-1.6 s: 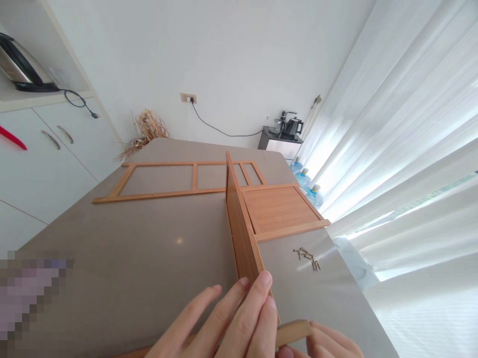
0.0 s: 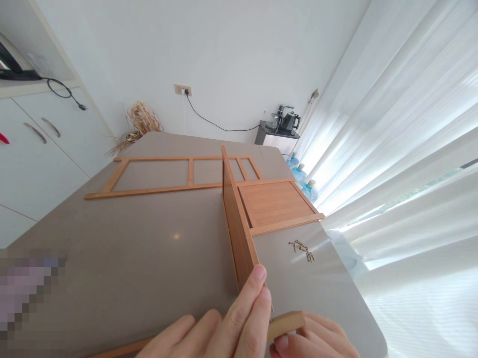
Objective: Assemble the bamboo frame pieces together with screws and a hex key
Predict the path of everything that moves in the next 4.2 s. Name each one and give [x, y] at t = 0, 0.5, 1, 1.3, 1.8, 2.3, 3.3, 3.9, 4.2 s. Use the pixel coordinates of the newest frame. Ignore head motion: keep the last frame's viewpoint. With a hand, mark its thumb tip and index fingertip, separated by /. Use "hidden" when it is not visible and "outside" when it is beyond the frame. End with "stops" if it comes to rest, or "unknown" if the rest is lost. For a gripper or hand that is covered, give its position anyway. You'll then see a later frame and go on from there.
small brass screw: hidden hidden hidden [272, 329] [275, 335] [275, 335] [274, 340] [276, 349] [277, 343]

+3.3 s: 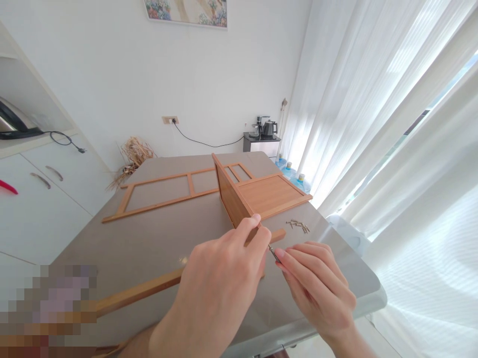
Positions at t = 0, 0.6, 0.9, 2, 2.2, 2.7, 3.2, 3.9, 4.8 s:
bamboo ladder-shaped side frame: [142, 290] [140, 297] [135, 301] [145, 297] stops
left hand: [251, 246]/[260, 240] [249, 250]/[261, 241] [252, 251]/[263, 236] [253, 248]/[265, 228] stops
right hand: [283, 259]/[276, 255] [288, 265]/[278, 263] [289, 265]/[279, 262] [279, 265]/[277, 269] [279, 266]/[275, 272] [286, 267]/[276, 266] [285, 268]/[276, 266] [299, 270]/[280, 259] [306, 264]/[282, 256]

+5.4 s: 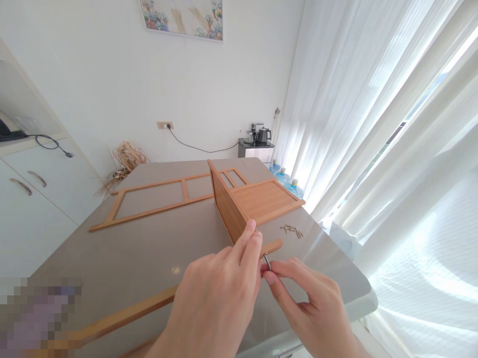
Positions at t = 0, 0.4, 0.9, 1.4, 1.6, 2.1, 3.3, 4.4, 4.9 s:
metal hex key: [268, 264] [269, 262] [268, 260] [268, 262] [272, 268] [267, 260] [270, 262] [281, 266] [277, 266]
right hand: [272, 272]/[267, 278] [290, 269]/[273, 263] [300, 270]/[276, 263] [279, 272]/[271, 277] [283, 276]/[274, 277] [299, 267]/[275, 262] [285, 269]/[279, 272] [299, 258]/[298, 271] [296, 260]/[297, 275]

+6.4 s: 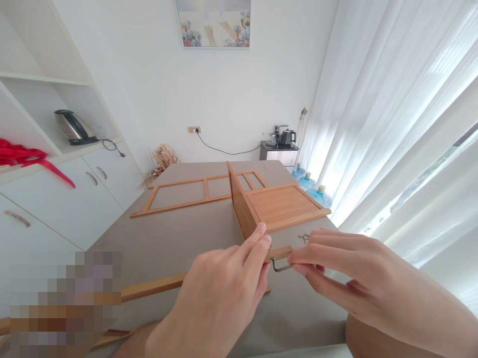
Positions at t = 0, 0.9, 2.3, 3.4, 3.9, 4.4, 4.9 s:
left hand: [255, 260]/[270, 236] [257, 260]/[272, 236] [257, 259]/[271, 235] [261, 265]/[270, 236] [260, 265]/[269, 236] [280, 275]/[270, 236] [277, 270]/[269, 235]
right hand: [304, 266]/[289, 272] [302, 266]/[295, 279] [305, 269]/[302, 283] [305, 271]/[303, 288] [307, 271]/[296, 282] [306, 269]/[308, 287] [305, 269]/[298, 283]

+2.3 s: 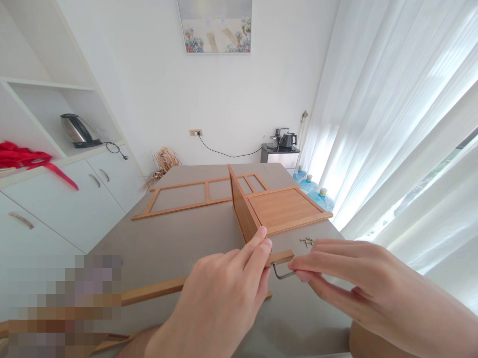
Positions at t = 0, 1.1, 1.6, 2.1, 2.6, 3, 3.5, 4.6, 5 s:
left hand: [258, 263]/[272, 240] [262, 270]/[271, 240] [261, 269]/[270, 241] [281, 281]/[271, 241] [278, 275]/[270, 240] [279, 275]/[271, 240] [281, 277]/[271, 240] [284, 280]/[270, 240] [285, 279]/[270, 239]
right hand: [307, 275]/[303, 289] [307, 277]/[304, 295] [309, 277]/[297, 288] [308, 275]/[309, 293] [306, 275]/[299, 289] [298, 280]/[298, 296] [299, 279]/[302, 299] [306, 279]/[292, 291] [306, 279]/[291, 291]

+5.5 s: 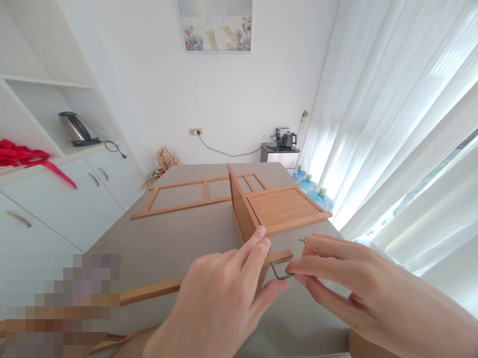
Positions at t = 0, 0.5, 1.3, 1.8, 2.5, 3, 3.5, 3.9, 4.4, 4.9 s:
right hand: [306, 279]/[295, 289] [307, 274]/[305, 295] [304, 273]/[297, 292] [297, 278]/[305, 301] [298, 281]/[291, 298] [303, 277]/[288, 291] [303, 278]/[289, 292] [304, 278]/[294, 292] [294, 279]/[301, 302] [295, 280]/[305, 304]

